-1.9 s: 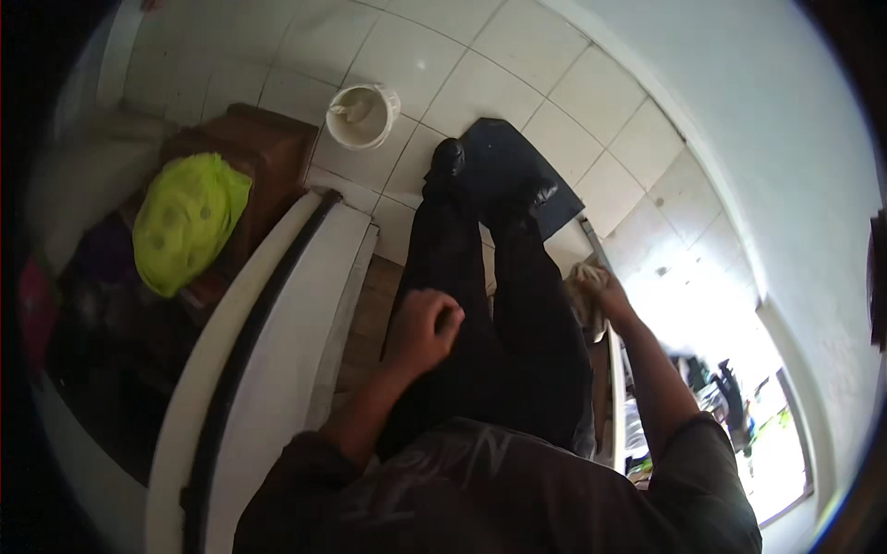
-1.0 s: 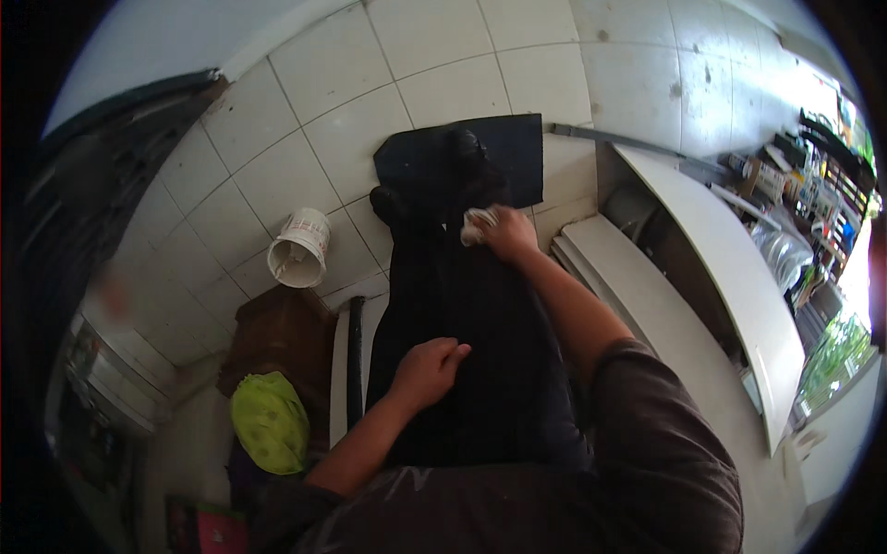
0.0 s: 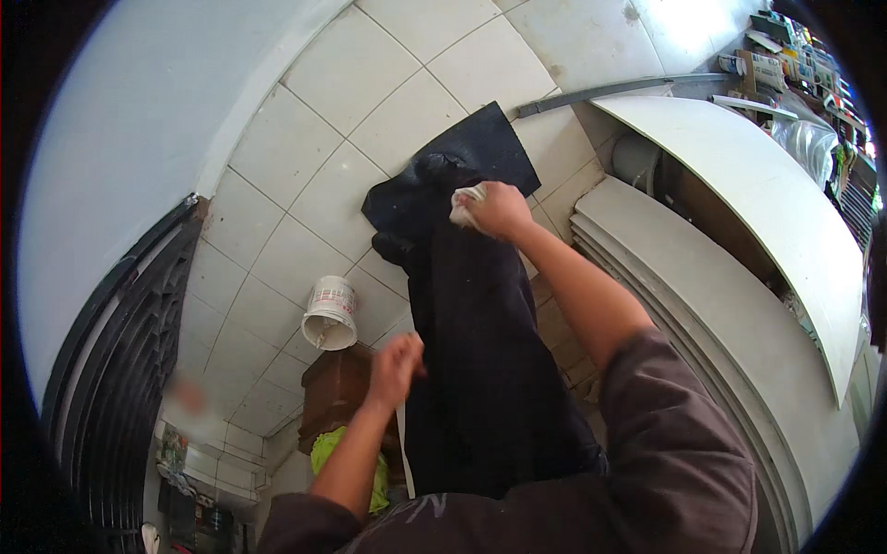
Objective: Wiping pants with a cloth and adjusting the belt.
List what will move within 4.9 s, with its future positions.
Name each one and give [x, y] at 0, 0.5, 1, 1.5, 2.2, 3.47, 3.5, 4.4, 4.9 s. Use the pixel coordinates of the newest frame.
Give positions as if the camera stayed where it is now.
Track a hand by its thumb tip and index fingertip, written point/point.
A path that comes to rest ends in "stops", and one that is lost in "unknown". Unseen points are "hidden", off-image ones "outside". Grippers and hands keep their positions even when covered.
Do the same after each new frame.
beige cloth: [466, 205] [459, 251] [476, 275] [497, 281] [522, 276] [512, 280] [508, 279] [579, 334] [573, 324]
left hand: [421, 343]/[415, 362] [439, 239]/[425, 252] [449, 235]/[435, 252] [464, 242]/[458, 263] [485, 276]/[479, 301] [514, 251]/[516, 273] [512, 252]/[514, 272] [536, 246]/[527, 259] [534, 243]/[527, 254]
right hand: [466, 204]/[480, 203] [458, 243]/[474, 242] [471, 273]/[491, 267] [490, 282]/[513, 278] [520, 292]/[526, 271] [525, 284]/[518, 267] [521, 282]/[516, 265] [582, 347]/[589, 330] [567, 334]/[583, 322]

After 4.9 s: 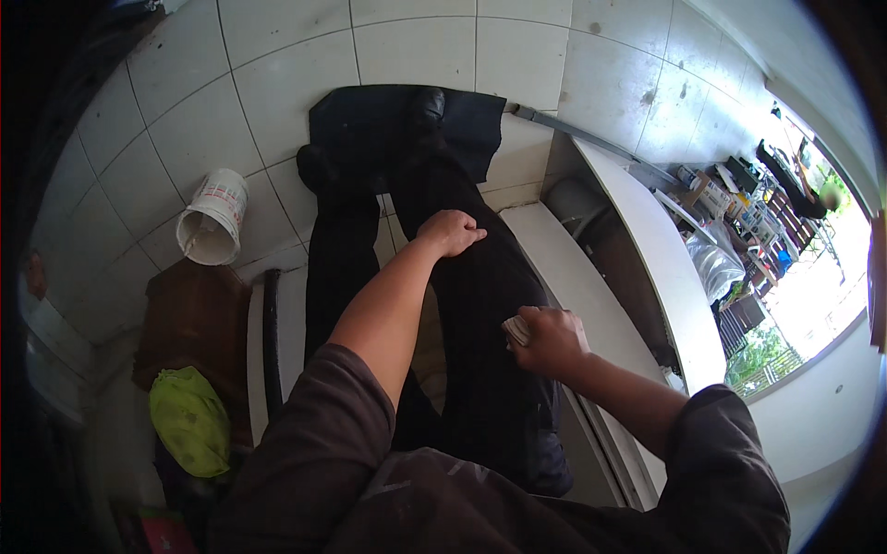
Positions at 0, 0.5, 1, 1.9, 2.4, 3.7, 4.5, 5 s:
beige cloth: [516, 330] [459, 264] [477, 259] [535, 301] [491, 271] [474, 229] [481, 217] [465, 242]
left hand: [485, 234]/[469, 240] [481, 237]/[464, 246] [483, 238]/[467, 245] [469, 244]/[450, 250] [448, 270]/[434, 293] [451, 266]/[456, 293] [465, 270]/[456, 286] [474, 265]/[470, 254]
right hand: [508, 338]/[525, 331] [467, 273]/[471, 264] [476, 265]/[492, 261] [522, 302]/[540, 301] [485, 287]/[500, 246] [462, 238]/[479, 223] [467, 223]/[488, 211] [479, 283]/[472, 246]

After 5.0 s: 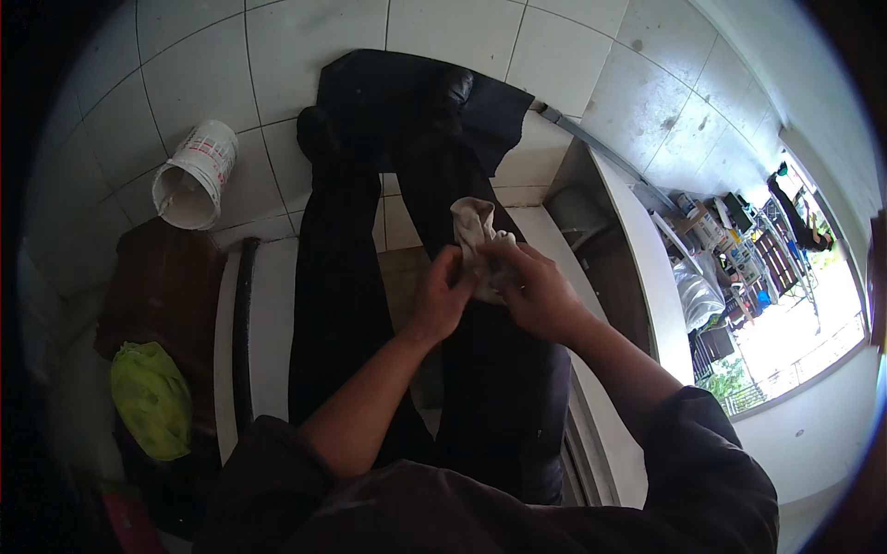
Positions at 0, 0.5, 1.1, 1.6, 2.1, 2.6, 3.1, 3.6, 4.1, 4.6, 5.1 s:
beige cloth: [481, 247] [413, 188] [453, 163] [464, 201] [452, 188] [453, 185] [462, 191] [456, 194] [459, 206] [462, 197] [473, 216]
left hand: [487, 273]/[482, 259] [440, 257]/[430, 221] [459, 262]/[442, 264] [460, 239]/[454, 241] [462, 236]/[456, 234] [464, 236]/[458, 231] [463, 239]/[454, 239] [451, 236]/[443, 236] [454, 237]/[446, 241] [456, 235]/[449, 239] [456, 230]/[452, 236]
right hand: [492, 294]/[488, 253] [463, 274]/[473, 231] [504, 254]/[501, 226] [508, 293]/[479, 274] [499, 281]/[480, 268] [500, 280]/[487, 267] [501, 288]/[488, 276] [502, 296]/[498, 289] [509, 314]/[508, 309] [503, 306]/[506, 301] [519, 329]/[514, 322]

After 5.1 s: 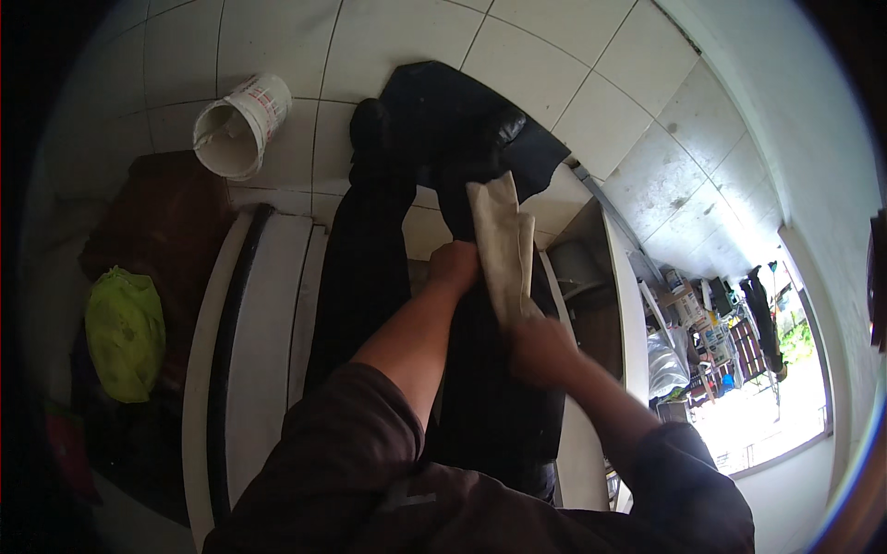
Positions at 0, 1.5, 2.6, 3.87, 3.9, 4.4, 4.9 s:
beige cloth: [504, 245] [549, 282] [575, 323] [608, 482] [601, 480] [501, 411] [553, 441]
left hand: [479, 253]/[472, 258] [436, 281]/[428, 256] [390, 412]/[383, 402] [495, 538]/[499, 526] [491, 537]/[493, 526] [505, 535]/[515, 508] outside/[511, 527]
right hand: [521, 355]/[516, 348] [566, 349]/[568, 343] [531, 348]/[506, 340] [593, 498]/[587, 488] [584, 498]/[576, 489] [529, 406]/[522, 396] [531, 463]/[531, 452]

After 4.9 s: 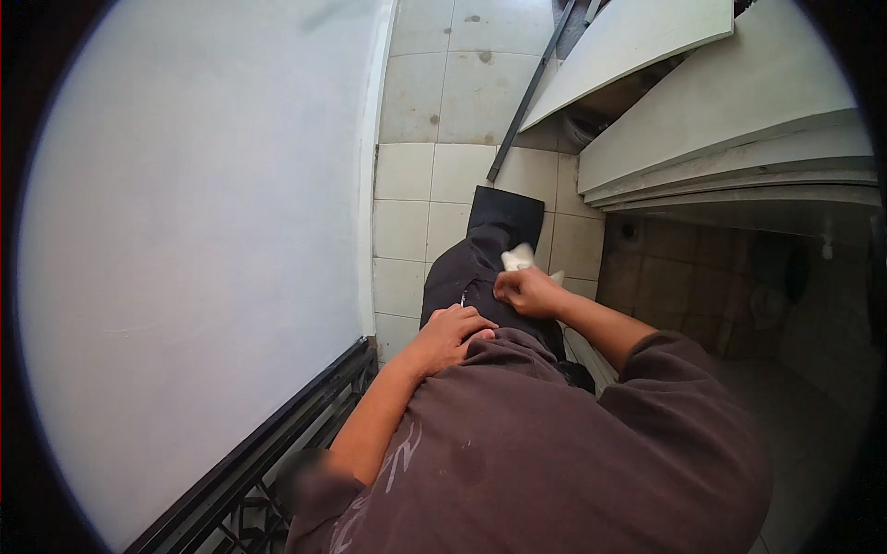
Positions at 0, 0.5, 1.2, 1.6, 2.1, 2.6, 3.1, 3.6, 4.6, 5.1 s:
beige cloth: [521, 260] [561, 268] [560, 261] [551, 296] [548, 289] [509, 229] [508, 232] [507, 237] [527, 295] [539, 279]
right hand: [501, 294]/[499, 292] [498, 288]/[503, 285] [505, 284]/[507, 279] [509, 280]/[513, 277] [504, 281]/[505, 280] [484, 284]/[486, 279] [488, 268]/[494, 263] [537, 208]/[519, 217] [503, 294]/[511, 280] [497, 271]/[502, 262]

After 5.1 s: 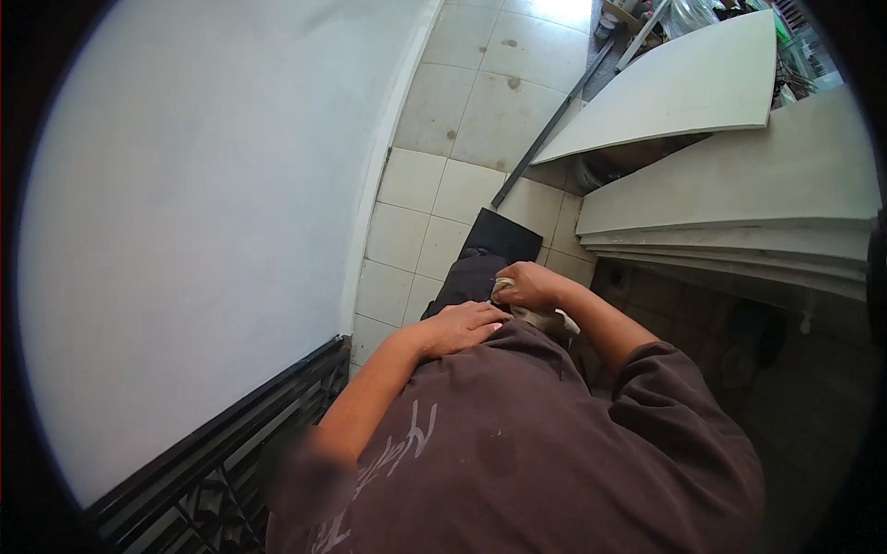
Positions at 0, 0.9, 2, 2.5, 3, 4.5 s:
beige cloth: [538, 313] [563, 274] [577, 276] [581, 278] [579, 276] [554, 254]
left hand: [499, 327]/[509, 318] [518, 285]/[530, 282] [526, 271]/[537, 268] [534, 268]/[541, 267] [533, 272]/[542, 267] [516, 261]/[525, 254]
right hand: [500, 299]/[504, 290] [522, 271]/[529, 268] [521, 254]/[537, 259] [530, 256]/[532, 258] [537, 258]/[540, 262] [515, 249]/[515, 258]

